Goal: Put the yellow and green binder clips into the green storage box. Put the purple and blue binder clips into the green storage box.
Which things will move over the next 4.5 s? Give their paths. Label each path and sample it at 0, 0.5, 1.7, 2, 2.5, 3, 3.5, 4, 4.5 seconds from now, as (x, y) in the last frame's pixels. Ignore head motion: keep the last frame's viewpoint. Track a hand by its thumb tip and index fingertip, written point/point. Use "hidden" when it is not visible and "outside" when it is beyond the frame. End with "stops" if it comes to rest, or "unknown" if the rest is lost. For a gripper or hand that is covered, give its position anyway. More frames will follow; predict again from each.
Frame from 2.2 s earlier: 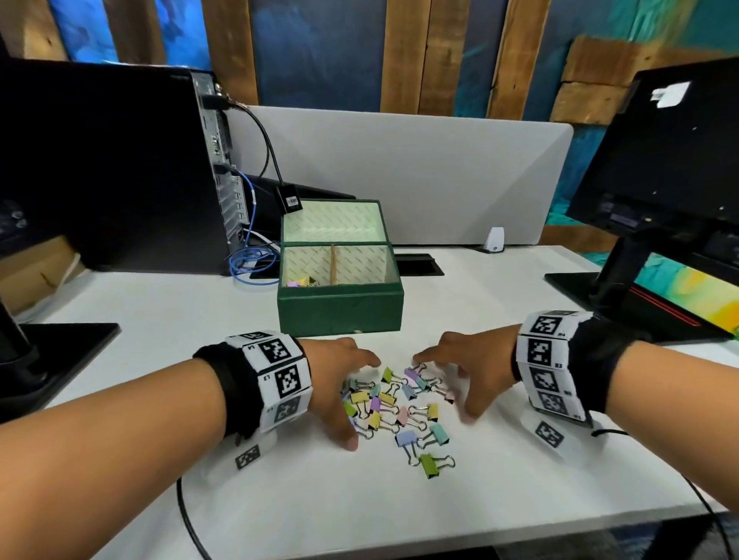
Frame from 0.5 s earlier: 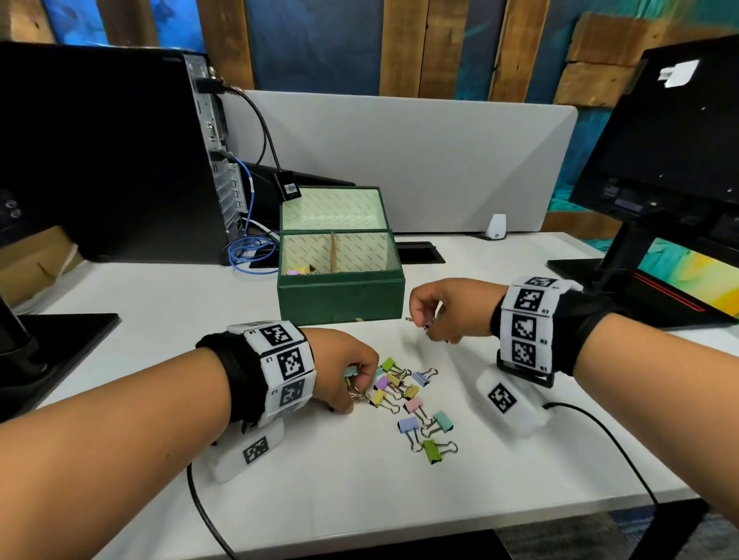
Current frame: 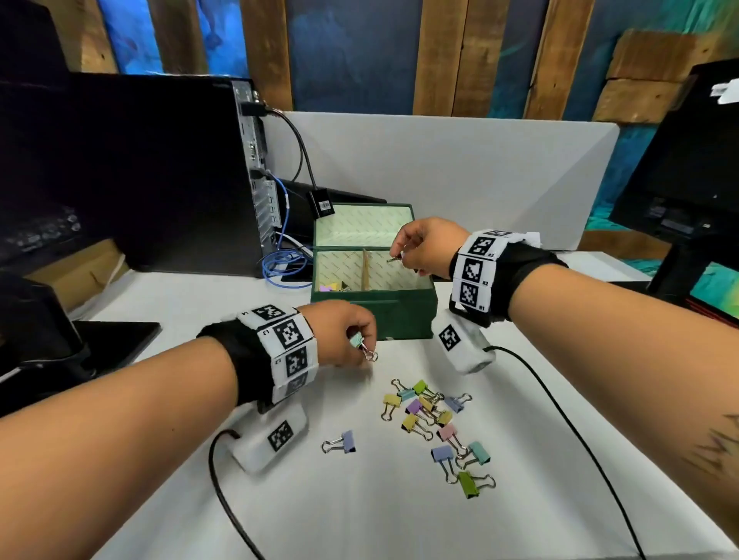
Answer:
blue binder clip: (348, 442) (348, 442) (357, 434) (351, 422) stops
green binder clip: (420, 387) (420, 387) (443, 387) (456, 389) (449, 397) (457, 401) (460, 398) (463, 361) (396, 269)
blue binder clip: (454, 404) (454, 404) (454, 404) (454, 404) (456, 413) (451, 414) (451, 412) (451, 371) hidden
teal binder clip: (406, 394) (406, 394) (406, 394) (406, 394) (396, 398) (380, 397) (379, 397) (378, 345) (375, 270)
teal binder clip: (357, 339) (392, 258) hidden hidden hidden hidden hidden hidden hidden
left hand: (365, 361)/(370, 354) (395, 264)/(394, 253) (358, 448)/(360, 432) (402, 404)/(406, 396) (394, 443)/(417, 401) (375, 414)/(391, 404) (358, 410)/(390, 411) (376, 352)/(392, 352) (373, 276)/(383, 270)
right hand: (403, 259)/(390, 257) (431, 271)/(409, 258) (468, 413)/(422, 384) (473, 415)/(436, 385) (458, 423)/(425, 395) (456, 426)/(440, 409) (452, 413)/(455, 407) (456, 378)/(454, 373) (402, 269)/(389, 259)

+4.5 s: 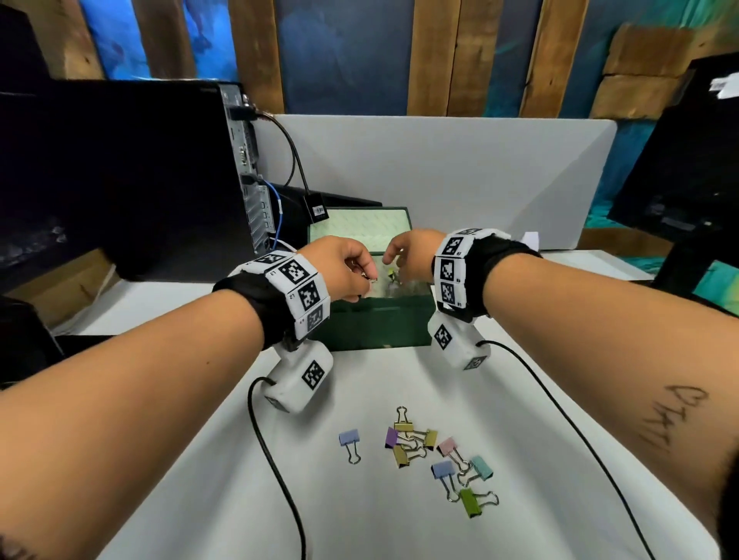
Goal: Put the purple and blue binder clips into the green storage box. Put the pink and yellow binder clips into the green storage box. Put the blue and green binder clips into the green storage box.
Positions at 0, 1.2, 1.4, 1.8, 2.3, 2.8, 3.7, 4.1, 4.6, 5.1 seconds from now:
green binder clip: (470, 502) (450, 479) (440, 470) (442, 470) (442, 470) (442, 470) (442, 470) (442, 470) (442, 470) (439, 458)
blue binder clip: (442, 469) (442, 469) (421, 464) stops
pink binder clip: (447, 446) (448, 440) (448, 439) (452, 431) (457, 421) hidden hidden hidden hidden hidden
purple binder clip: (391, 438) (391, 438) (403, 461) (405, 448) (402, 450) (406, 457) (337, 293) (388, 272) hidden hidden
blue binder clip: (349, 438) (365, 434) hidden hidden hidden hidden hidden hidden hidden hidden
yellow binder clip: (431, 439) (431, 439) (424, 457) (432, 439) (423, 445) (423, 445) (423, 445) (423, 445) (423, 445) (434, 438)
yellow binder clip: (403, 427) (403, 427) (410, 442) hidden hidden hidden (395, 410) stops
left hand: (368, 284)/(378, 278) (369, 448)/(412, 409) (405, 439)/(430, 401) (407, 451)/(419, 420) (389, 431)/(404, 423) (384, 426)/(396, 419) (343, 296)/(348, 285) (386, 270)/(392, 262) (402, 307)/(406, 296) (388, 422)/(404, 409)
right hand: (398, 275)/(384, 265) (455, 495)/(413, 433) (447, 466)/(422, 437) (456, 435)/(439, 434) (463, 428)/(441, 421) (466, 431)/(452, 425) (395, 263)/(387, 262) (429, 318)/(428, 319) (440, 400)/(427, 396) (442, 473)/(409, 441)

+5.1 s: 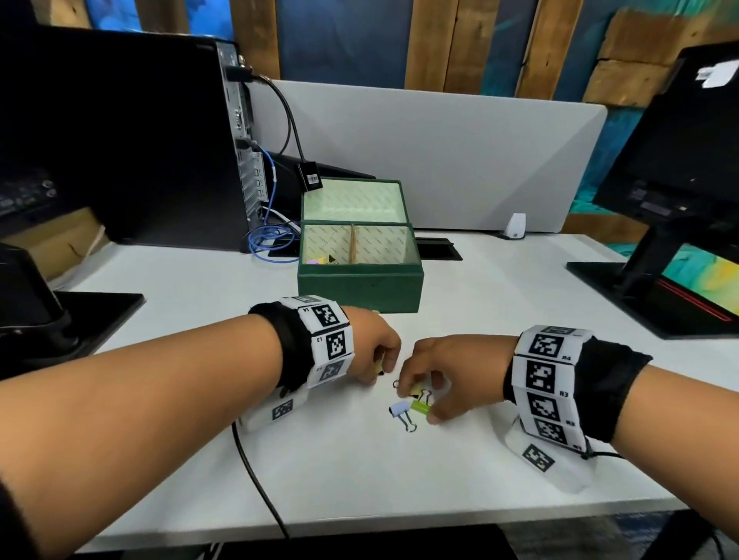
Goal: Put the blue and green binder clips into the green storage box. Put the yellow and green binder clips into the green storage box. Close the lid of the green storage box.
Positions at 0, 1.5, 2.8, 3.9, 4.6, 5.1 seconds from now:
green storage box: (360, 268) (360, 268) (369, 309) (375, 331) (373, 337) (376, 327)
green binder clip: (420, 406) (447, 376) (407, 273) hidden hidden hidden
yellow binder clip: (380, 369) (392, 222) hidden hidden hidden hidden
left hand: (375, 377)/(390, 366) (402, 221)/(402, 208) (316, 298)/(307, 261) (317, 324)/(305, 280) (286, 207)/(308, 247) (315, 269)/(309, 246)
right hand: (423, 419)/(393, 392) (450, 387)/(446, 376) (406, 276)/(396, 265) (415, 206)/(409, 238) (434, 216)/(438, 206) (412, 316)/(413, 254)

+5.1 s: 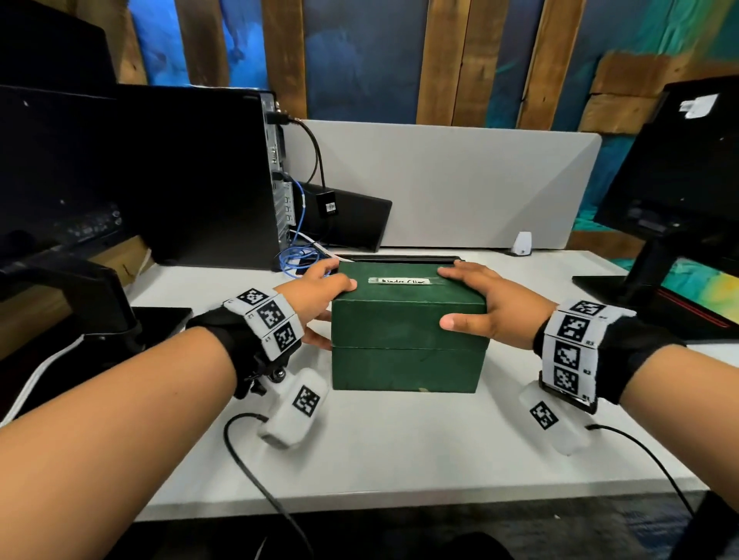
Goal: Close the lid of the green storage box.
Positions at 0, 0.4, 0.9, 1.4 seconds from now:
green storage box: (408, 329) (406, 321) (397, 302) (399, 286)
left hand: (352, 282)/(344, 263) (352, 278)/(341, 255) (340, 269)/(338, 248) (353, 250)/(341, 228)
right hand: (437, 321)/(435, 268) (434, 314)/(434, 261) (426, 294)/(420, 249) (443, 233)/(429, 223)

